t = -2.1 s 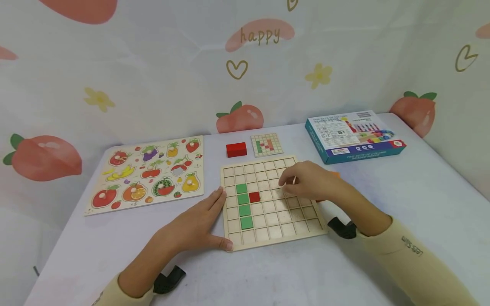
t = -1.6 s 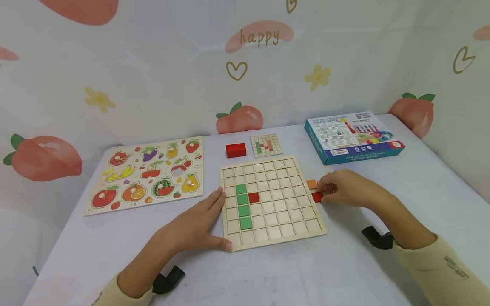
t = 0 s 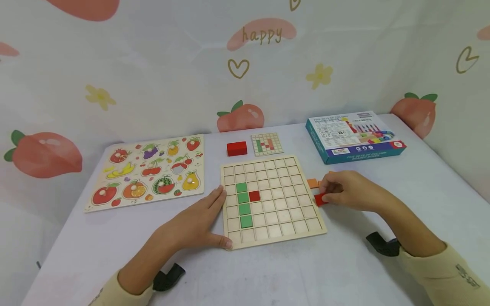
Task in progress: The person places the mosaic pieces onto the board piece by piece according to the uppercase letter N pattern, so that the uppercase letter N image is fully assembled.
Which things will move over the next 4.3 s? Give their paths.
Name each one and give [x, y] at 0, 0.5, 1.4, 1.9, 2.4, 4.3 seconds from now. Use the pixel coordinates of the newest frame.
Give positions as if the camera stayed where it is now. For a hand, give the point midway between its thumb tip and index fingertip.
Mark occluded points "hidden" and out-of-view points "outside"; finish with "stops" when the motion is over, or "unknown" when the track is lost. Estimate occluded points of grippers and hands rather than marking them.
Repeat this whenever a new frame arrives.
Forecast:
red square tile: [320, 199] [314, 200] [287, 202] [273, 204] [269, 205] [269, 205]
right hand: [321, 199] [313, 199] [288, 201] [274, 203] [268, 205] [331, 188]

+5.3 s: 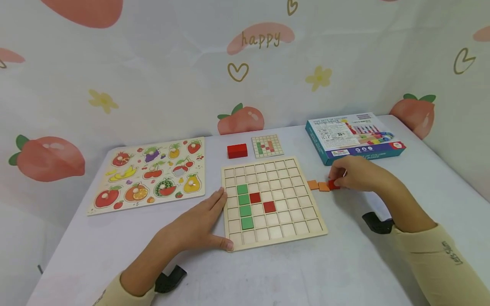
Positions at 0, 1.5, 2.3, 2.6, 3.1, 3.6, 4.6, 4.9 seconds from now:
red square tile: [334, 184] [288, 215] stops
right hand: [332, 185] [288, 215] [283, 218] [290, 210] [327, 181] [333, 184] [328, 184] [325, 181]

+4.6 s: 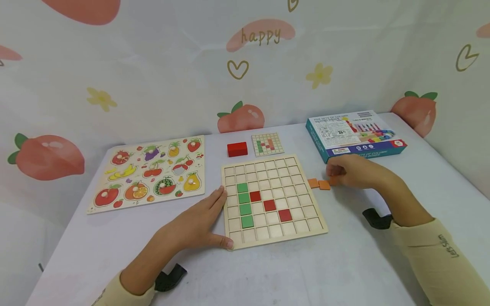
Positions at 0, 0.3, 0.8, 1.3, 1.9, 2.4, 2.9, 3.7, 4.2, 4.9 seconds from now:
orange square tile: [335, 180] [332, 178] [311, 183] [292, 193] [282, 203] stops
right hand: [328, 183] [326, 180] [308, 183] [292, 193] [282, 203] [280, 203] [299, 189] [321, 189] stops

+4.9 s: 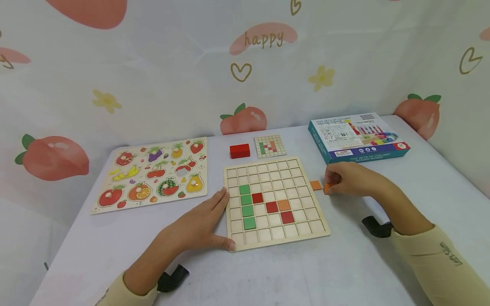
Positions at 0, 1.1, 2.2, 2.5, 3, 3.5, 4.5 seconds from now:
orange square tile: [328, 189] [306, 191] [282, 194] stops
right hand: [326, 191] [305, 191] [281, 192] [280, 193] [283, 194] [305, 184] [315, 188]

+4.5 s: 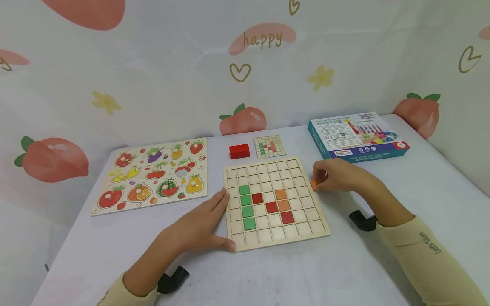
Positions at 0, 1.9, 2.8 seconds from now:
orange square tile: [315, 184] [287, 180] hidden
right hand: [314, 187] [285, 179] unknown

